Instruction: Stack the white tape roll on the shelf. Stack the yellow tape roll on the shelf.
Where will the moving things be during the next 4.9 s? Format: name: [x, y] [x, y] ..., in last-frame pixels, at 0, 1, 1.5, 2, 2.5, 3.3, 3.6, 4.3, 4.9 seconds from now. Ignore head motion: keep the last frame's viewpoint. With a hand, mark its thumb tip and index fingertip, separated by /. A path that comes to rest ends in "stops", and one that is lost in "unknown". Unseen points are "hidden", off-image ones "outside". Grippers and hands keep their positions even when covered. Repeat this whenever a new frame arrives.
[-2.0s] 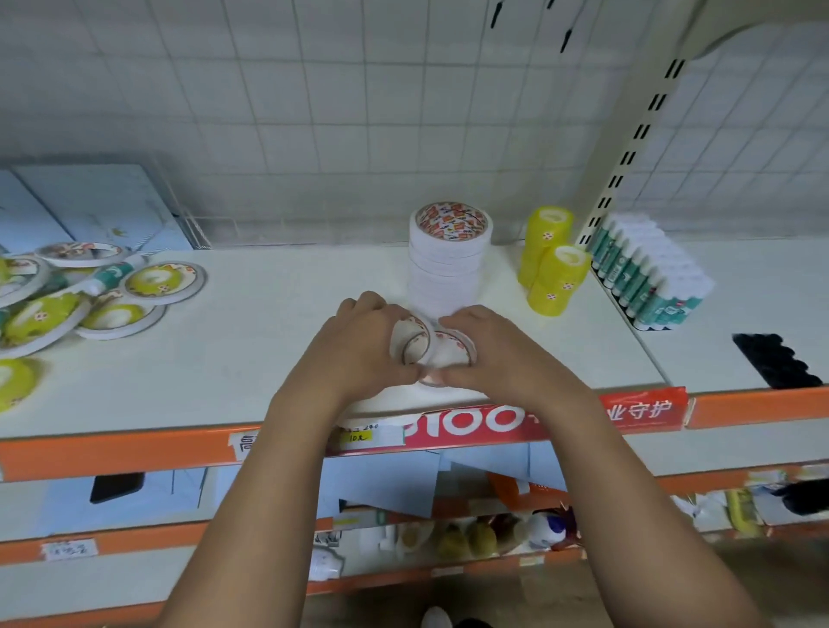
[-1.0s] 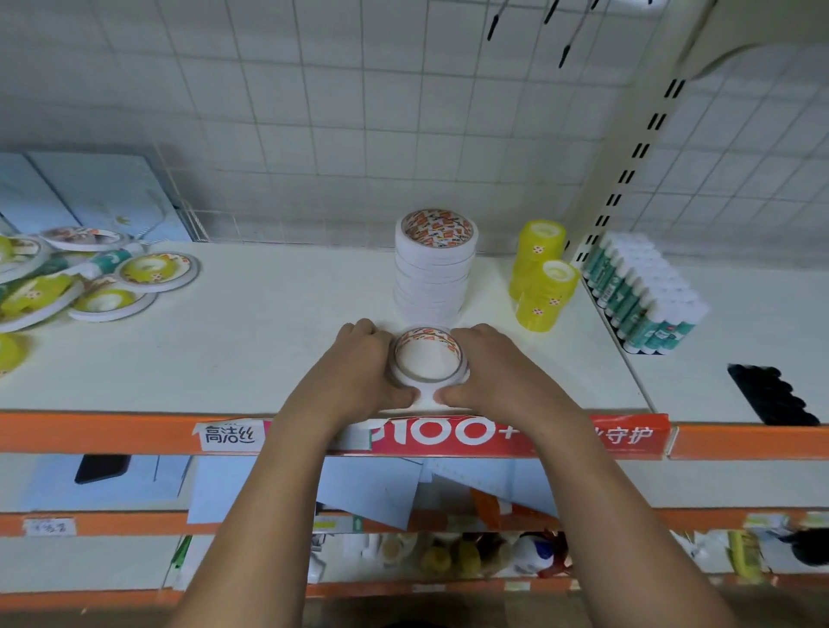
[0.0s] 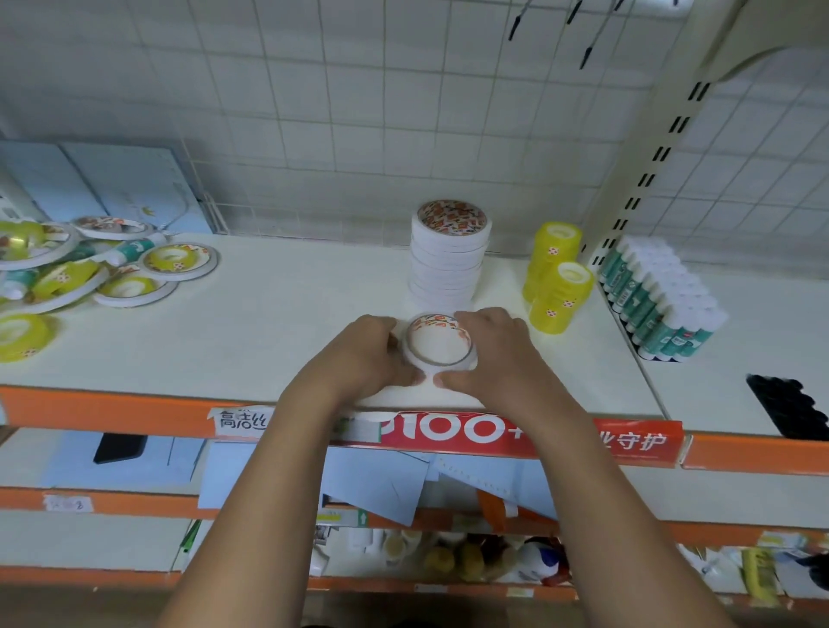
yellow tape roll: [21, 334] [21, 334] outside [20, 299] [293, 319] [540, 274] [555, 252] [586, 258] [589, 256]
yellow tape roll: [65, 277] [65, 277] [62, 277] [105, 272] [362, 331] [597, 263] [581, 269] stops
left hand: [421, 372]/[411, 341] [22, 337]/[13, 311] outside [35, 313]/[35, 273] [307, 340]/[320, 301] [547, 295]/[540, 256] [562, 268]/[552, 233] [574, 291]/[555, 244] [569, 277]/[552, 269]
right hand: [435, 375]/[453, 315] [41, 326]/[47, 306] [38, 295]/[48, 267] [74, 287]/[87, 259] [342, 343]/[354, 312] [578, 277]/[591, 237] [560, 280]/[577, 248] [581, 295]/[588, 268] [581, 287]/[581, 275]

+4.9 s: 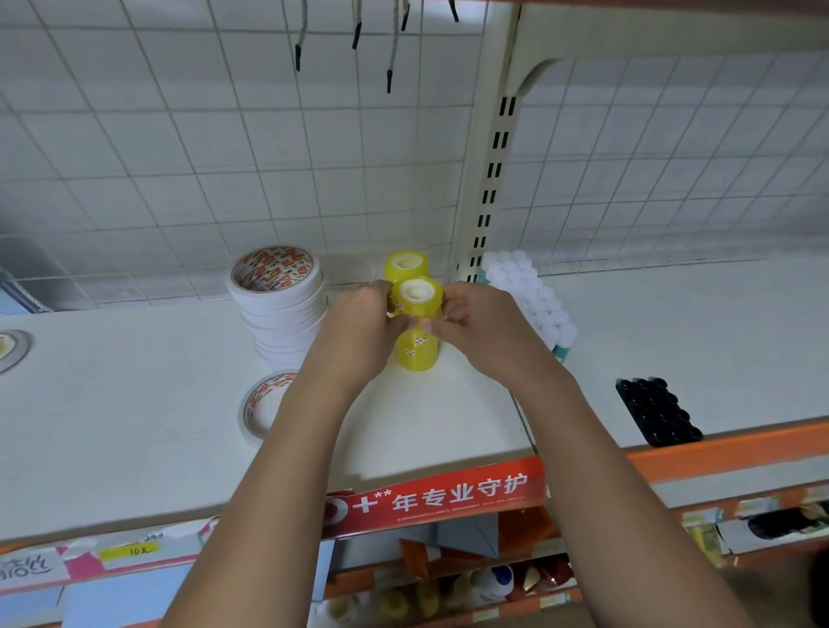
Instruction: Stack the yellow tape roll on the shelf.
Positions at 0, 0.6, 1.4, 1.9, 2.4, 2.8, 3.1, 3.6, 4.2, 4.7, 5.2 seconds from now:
yellow tape roll: outside outside outside outside outside outside outside outside outside [304, 412] [389, 394]
yellow tape roll: outside outside outside outside outside outside outside outside [63, 418] [381, 405] [427, 392]
left hand: [412, 315]/[398, 307] [371, 377]/[372, 365] outside outside outside outside outside outside [24, 443]/[42, 386] [335, 422]/[339, 373] [409, 407]/[394, 366]
right hand: [423, 324]/[426, 310] [403, 388]/[400, 373] outside outside outside outside outside outside [81, 437]/[98, 386] [376, 419]/[385, 372] [420, 405]/[428, 358]

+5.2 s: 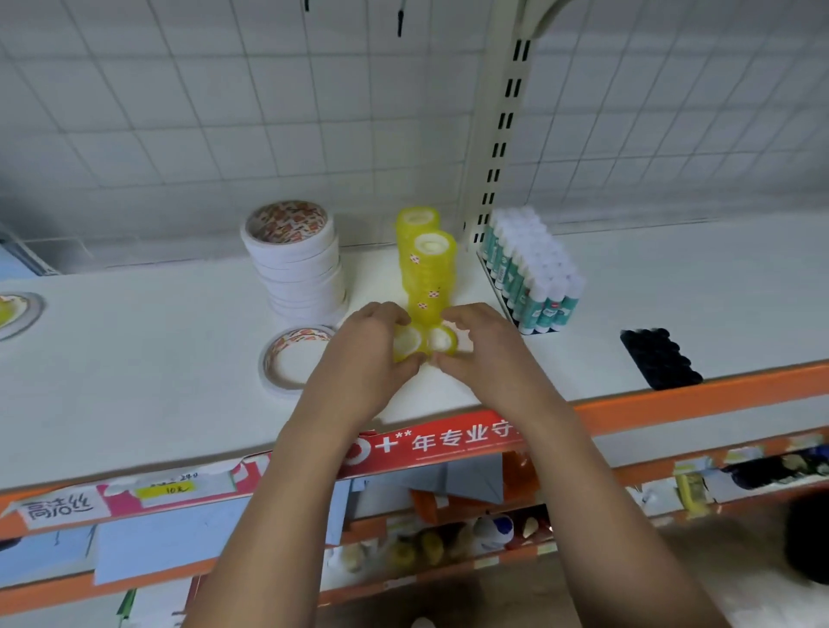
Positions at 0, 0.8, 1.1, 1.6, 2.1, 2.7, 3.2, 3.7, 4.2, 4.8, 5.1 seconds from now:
yellow tape roll: [407, 341] [435, 335] stops
yellow tape roll: outside outside outside outside outside outside outside outside outside outside [205, 429]
yellow tape roll: outside outside outside outside outside outside outside outside outside [61, 415] [257, 436]
left hand: [424, 356]/[408, 318] [439, 350]/[423, 337] [424, 359]/[407, 328] [61, 416]/[55, 412] outside outside outside outside outside outside [163, 470]/[187, 414]
right hand: [433, 355]/[439, 311] [442, 358]/[442, 333] [445, 355]/[442, 312] [87, 401]/[71, 392] outside outside outside outside outside outside [211, 483]/[230, 444]

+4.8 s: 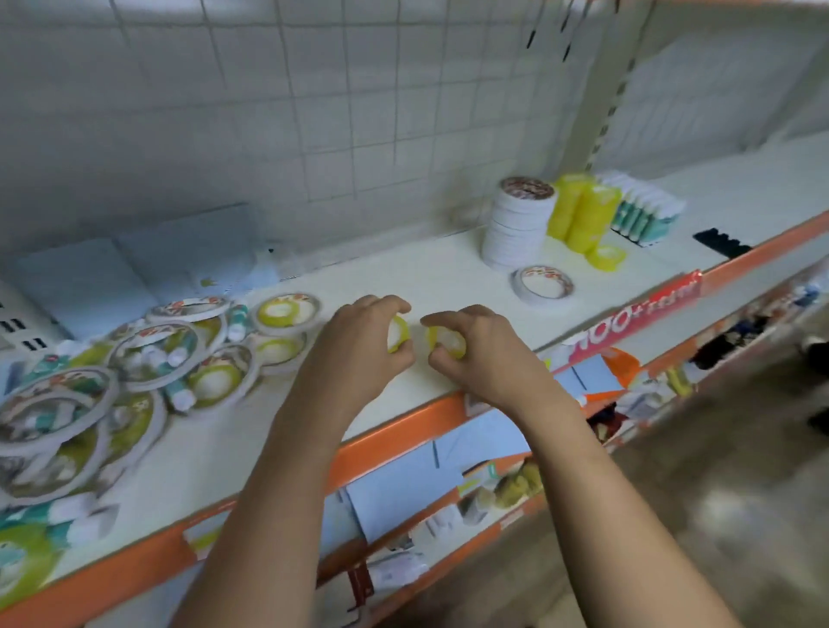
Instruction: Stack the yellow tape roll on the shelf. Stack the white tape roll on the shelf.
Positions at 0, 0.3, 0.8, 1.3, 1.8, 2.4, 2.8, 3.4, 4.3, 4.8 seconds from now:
yellow tape roll: [395, 333] [549, 324] [512, 326] [478, 325] [545, 284] [594, 248] [605, 246] stops
yellow tape roll: [447, 341] [563, 329] [542, 328] [521, 327] [578, 284] [607, 250] stops
left hand: [409, 339]/[410, 304] [571, 334]/[557, 305] [538, 332]/[522, 304] [497, 331]/[486, 303] [559, 290]/[556, 265] [614, 251]/[595, 228] [624, 250]/[597, 224] [621, 256]/[605, 247] [622, 257]/[602, 240] [560, 268]/[540, 265]
right hand: [434, 352]/[421, 322] [584, 343]/[568, 327] [576, 328]/[562, 309] [517, 338]/[515, 309] [576, 296]/[567, 265] [609, 259]/[609, 233] [616, 265]/[610, 245] [615, 265]/[609, 254] [617, 270]/[609, 256] [575, 258]/[563, 256]

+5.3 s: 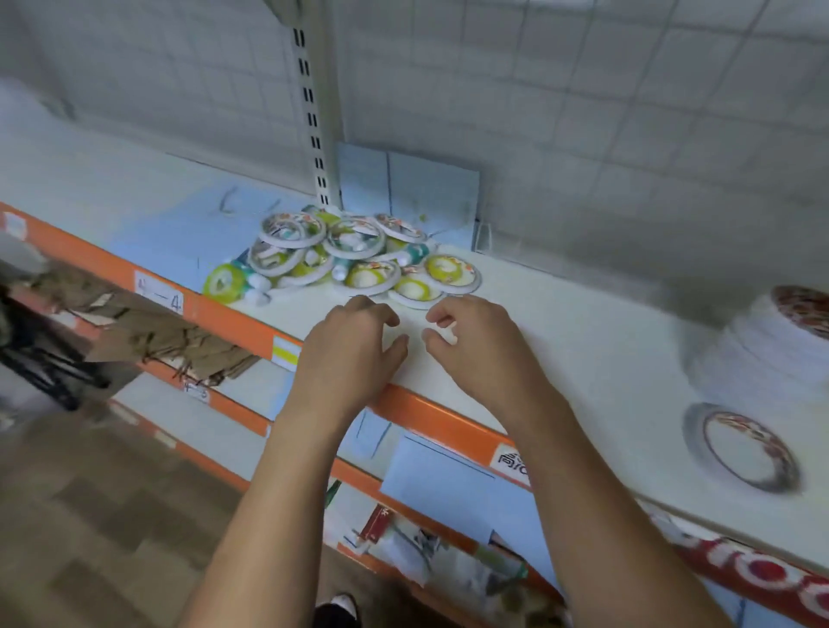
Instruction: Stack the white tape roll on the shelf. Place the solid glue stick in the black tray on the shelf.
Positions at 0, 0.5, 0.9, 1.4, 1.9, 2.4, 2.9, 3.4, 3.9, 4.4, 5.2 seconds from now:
white tape roll: [293, 229] [293, 229] [303, 231] [294, 221] [400, 258] [614, 361] [680, 411] [780, 457] [755, 446] stops
white tape roll: [355, 238] [355, 238] [351, 238] [357, 241] [465, 281] [695, 411] [747, 446] [773, 461] [758, 457] stops
left hand: [405, 333]/[396, 316] [314, 259]/[311, 247] [325, 243]/[307, 213] [308, 229]/[296, 202] [416, 277]/[410, 250] [647, 398]/[632, 353] [726, 452]/[686, 393] [823, 506]/[789, 432] [765, 507]/[720, 437] [772, 505]/[723, 430] [575, 396]/[560, 375]
right hand: [427, 327]/[428, 314] [342, 270]/[344, 265] [325, 250]/[348, 214] [325, 255]/[344, 220] [424, 296]/[457, 250] [636, 416]/[691, 365] [697, 456]/[765, 415] [763, 517]/[797, 472] [762, 508]/[781, 465] [763, 510]/[778, 467] [615, 394]/[613, 377]

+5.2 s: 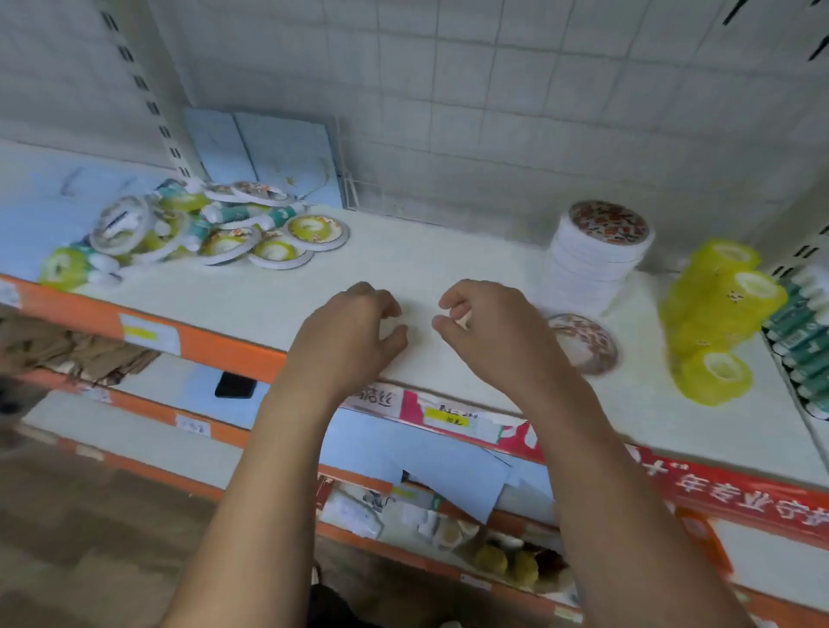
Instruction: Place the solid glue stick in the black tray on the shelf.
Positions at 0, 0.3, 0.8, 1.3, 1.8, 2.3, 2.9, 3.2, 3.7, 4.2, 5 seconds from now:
teal and white glue stick: [197, 234] [197, 234] [197, 234] [197, 231] [227, 236] [329, 256] [695, 419] [783, 450] outside outside hidden
teal and white glue stick: [276, 218] [276, 218] [276, 218] [246, 219] [265, 198] [383, 267] [758, 441] outside outside outside outside
left hand: [407, 324]/[399, 309] [252, 303]/[251, 288] [134, 253]/[137, 234] [160, 243]/[180, 223] [208, 233]/[223, 215] [318, 256]/[328, 242] [712, 434]/[717, 414] [823, 468]/[818, 449] outside outside outside
right hand: [436, 315]/[439, 302] [273, 291]/[277, 277] [165, 250]/[170, 242] [234, 214]/[220, 199] [221, 180]/[229, 182] [343, 259]/[351, 245] [771, 460]/[771, 427] outside outside outside outside

